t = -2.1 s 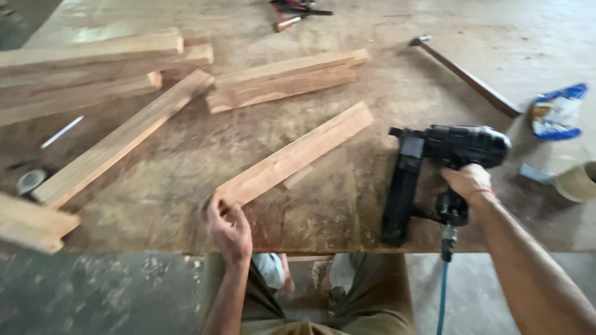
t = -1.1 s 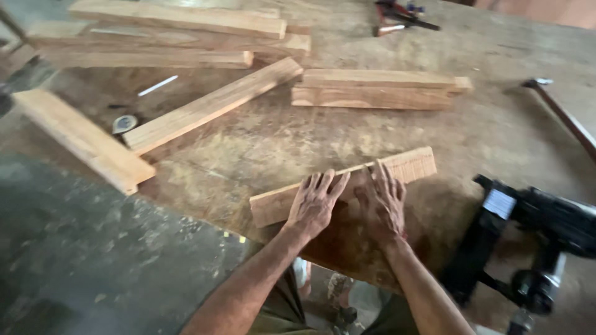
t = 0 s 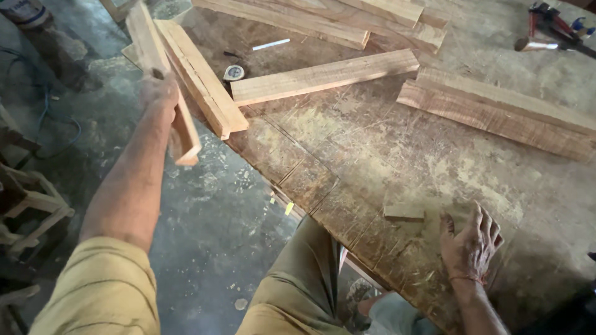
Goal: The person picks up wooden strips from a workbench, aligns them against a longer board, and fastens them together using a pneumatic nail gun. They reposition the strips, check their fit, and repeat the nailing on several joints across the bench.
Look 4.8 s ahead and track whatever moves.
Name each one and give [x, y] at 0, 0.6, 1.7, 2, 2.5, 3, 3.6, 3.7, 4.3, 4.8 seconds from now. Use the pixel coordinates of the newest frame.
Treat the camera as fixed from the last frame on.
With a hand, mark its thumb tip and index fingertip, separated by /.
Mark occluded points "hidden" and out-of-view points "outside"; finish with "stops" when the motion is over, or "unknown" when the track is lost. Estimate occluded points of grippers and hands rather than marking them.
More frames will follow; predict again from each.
joined two-layer wooden board: [163, 84] [245, 100] stops
small wooden block: [403, 210] [403, 210] [403, 210] [403, 210] [403, 210] [400, 221] [395, 234] [394, 238] [380, 158] [368, 91]
smooth wooden strip: [510, 98] [510, 98] [496, 110] [466, 146] [448, 173] [454, 181] stops
light wooden strip: [495, 117] [495, 117] [479, 125] [448, 162] [422, 194] [427, 201] [425, 203] [425, 203] [425, 203] [431, 205]
wavy-grained wooden strip: [494, 126] [494, 126] [476, 136] [446, 174] [422, 206] [424, 215] [426, 217] stops
left hand: [178, 70]/[166, 71] [258, 69]/[222, 40] [518, 144]/[518, 88] [479, 184]/[476, 130] [429, 213]/[453, 164] [409, 234]/[434, 220] [406, 245]/[404, 225] [402, 248]/[403, 232] [404, 191]/[408, 192] [409, 190]/[438, 164]
right hand: [442, 216]/[474, 201] [438, 218]/[476, 200] [446, 211]/[491, 199] [450, 212]/[494, 202] [449, 216]/[473, 205] [448, 216]/[472, 199] [447, 215]/[473, 198] [447, 214]/[473, 198] [446, 214]/[471, 198] [423, 226]/[460, 198]

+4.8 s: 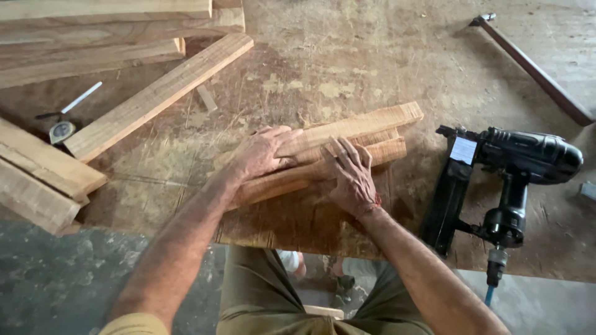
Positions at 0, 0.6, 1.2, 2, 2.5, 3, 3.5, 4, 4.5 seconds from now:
smooth wooden strip: [315, 137] [308, 110] [306, 73] stops
saw-marked pale wooden strip: hidden [330, 129] [335, 102] stops
light wooden strip: [312, 165] [301, 160] [298, 118] [299, 152] [315, 171] [307, 176] [296, 187] [282, 202] [291, 196]
wavy-grained wooden strip: [312, 176] [306, 177] [308, 175] [285, 209] [325, 183] [305, 165] [299, 173] [285, 195] [293, 190]
left hand: [292, 162]/[299, 127] [311, 157]/[319, 134] [301, 132]/[310, 120] [297, 163]/[299, 140] [244, 148]/[242, 135] [209, 165]/[201, 157] [193, 136]/[187, 141] [185, 126]/[184, 128] [211, 142]/[184, 132]
right hand: [314, 187]/[325, 148] [315, 190]/[324, 159] [315, 190]/[329, 167] [303, 220]/[300, 195] [322, 197]/[320, 172] [359, 171]/[364, 143] [385, 211]/[394, 184] [350, 265]/[362, 229] [358, 245]/[372, 220]

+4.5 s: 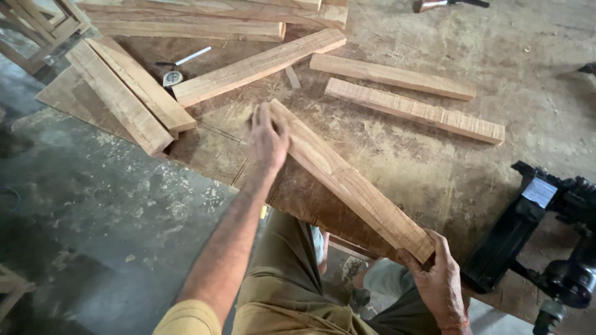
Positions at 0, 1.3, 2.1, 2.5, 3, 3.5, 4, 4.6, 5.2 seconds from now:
light wooden strip: [346, 185] [346, 184] [351, 172] [353, 173] [349, 175] [349, 176] [350, 176] [350, 176] [366, 177]
wavy-grained wooden strip: [351, 180] [352, 173] [357, 162] [357, 163] [354, 166] [355, 167] [355, 166] [354, 166] [369, 167]
left hand: [288, 117]/[268, 103] [294, 129]/[258, 106] [302, 144]/[264, 129] [304, 141]/[267, 126] [402, 199]/[410, 177] [410, 201]/[417, 176] [407, 200]/[417, 175] [439, 215]/[432, 183] [439, 217]/[437, 184]
right hand: [400, 250]/[421, 231] [413, 234]/[433, 210] [446, 215]/[483, 209] [414, 225]/[446, 193] [413, 223]/[445, 193] [461, 222]/[476, 190] [462, 219]/[480, 193] [461, 219]/[478, 195] [475, 221]/[520, 197]

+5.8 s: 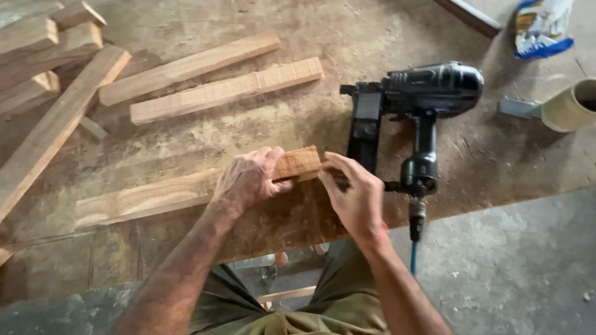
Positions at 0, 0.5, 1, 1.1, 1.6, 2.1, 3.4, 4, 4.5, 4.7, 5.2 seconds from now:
light wooden strip: [202, 197] [198, 198] [197, 199] [199, 200] [197, 201] [196, 201] [235, 182] [226, 187] [211, 194] [201, 199] [195, 201]
wavy-grained wooden strip: [198, 187] [195, 187] [195, 188] [196, 188] [194, 189] [193, 189] [232, 169] [222, 176] [208, 182] [198, 187] [192, 189]
left hand: [292, 187]/[280, 149] [292, 185]/[276, 157] [293, 187]/[277, 156] [294, 186]/[278, 155] [293, 185]/[277, 155] [295, 184]/[278, 158] [100, 210]/[97, 221] [160, 190]/[95, 179] [302, 193]/[275, 140] [305, 171]/[311, 136] [302, 172]/[309, 133]

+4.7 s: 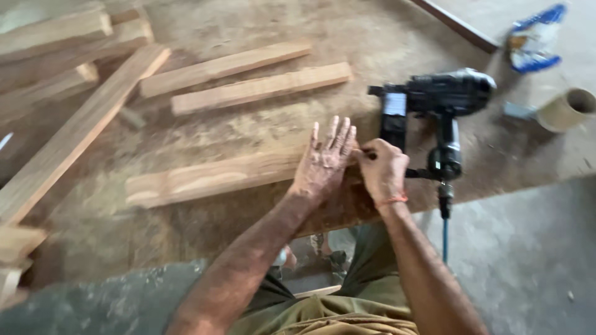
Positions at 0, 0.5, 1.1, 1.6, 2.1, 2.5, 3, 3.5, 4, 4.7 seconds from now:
black pneumatic nail gun: [428, 116] [428, 116] [425, 120] [459, 130] [430, 145] [426, 143] [415, 141] [413, 151] [432, 154] [440, 215]
left hand: [342, 160]/[352, 126] [342, 159]/[349, 123] [345, 167]/[334, 142] [329, 136]/[326, 141] [331, 139]/[327, 140] [332, 136]/[329, 135] [333, 133]/[330, 135] [330, 137]/[330, 140] [332, 136]/[329, 128] [160, 206]/[152, 169]
right hand: [356, 150]/[364, 147] [354, 153]/[362, 150] [446, 117]/[442, 119] [457, 144]/[455, 138] [418, 162]/[413, 145] [409, 158]/[407, 136] [384, 155]/[395, 139] [383, 169]/[376, 124] [411, 167]/[409, 136] [415, 226]/[428, 234]

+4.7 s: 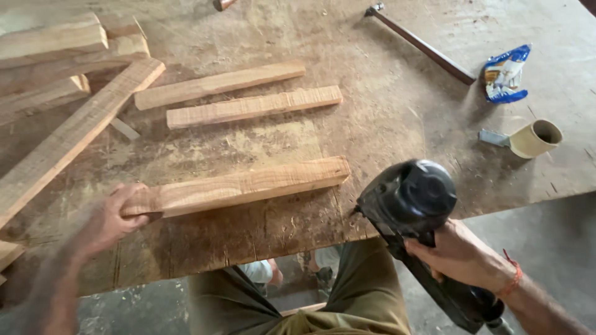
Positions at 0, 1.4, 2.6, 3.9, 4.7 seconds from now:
black pneumatic nail gun: [424, 233] [419, 226] [358, 189] [389, 170] [405, 187]
light wooden strip: [238, 196] [337, 154] [281, 211] [293, 191] [309, 182]
wavy-grained wooden strip: [237, 184] [333, 150] [280, 201] [296, 197] [315, 186]
left hand: [149, 220]/[143, 181] [288, 216]/[269, 191] [284, 218]/[260, 195] [249, 249]/[239, 224] [266, 225]/[274, 205]
right hand: [402, 244]/[413, 251] [401, 236]/[412, 245] [344, 222]/[375, 229] [375, 193]/[398, 199] [390, 217]/[402, 216]

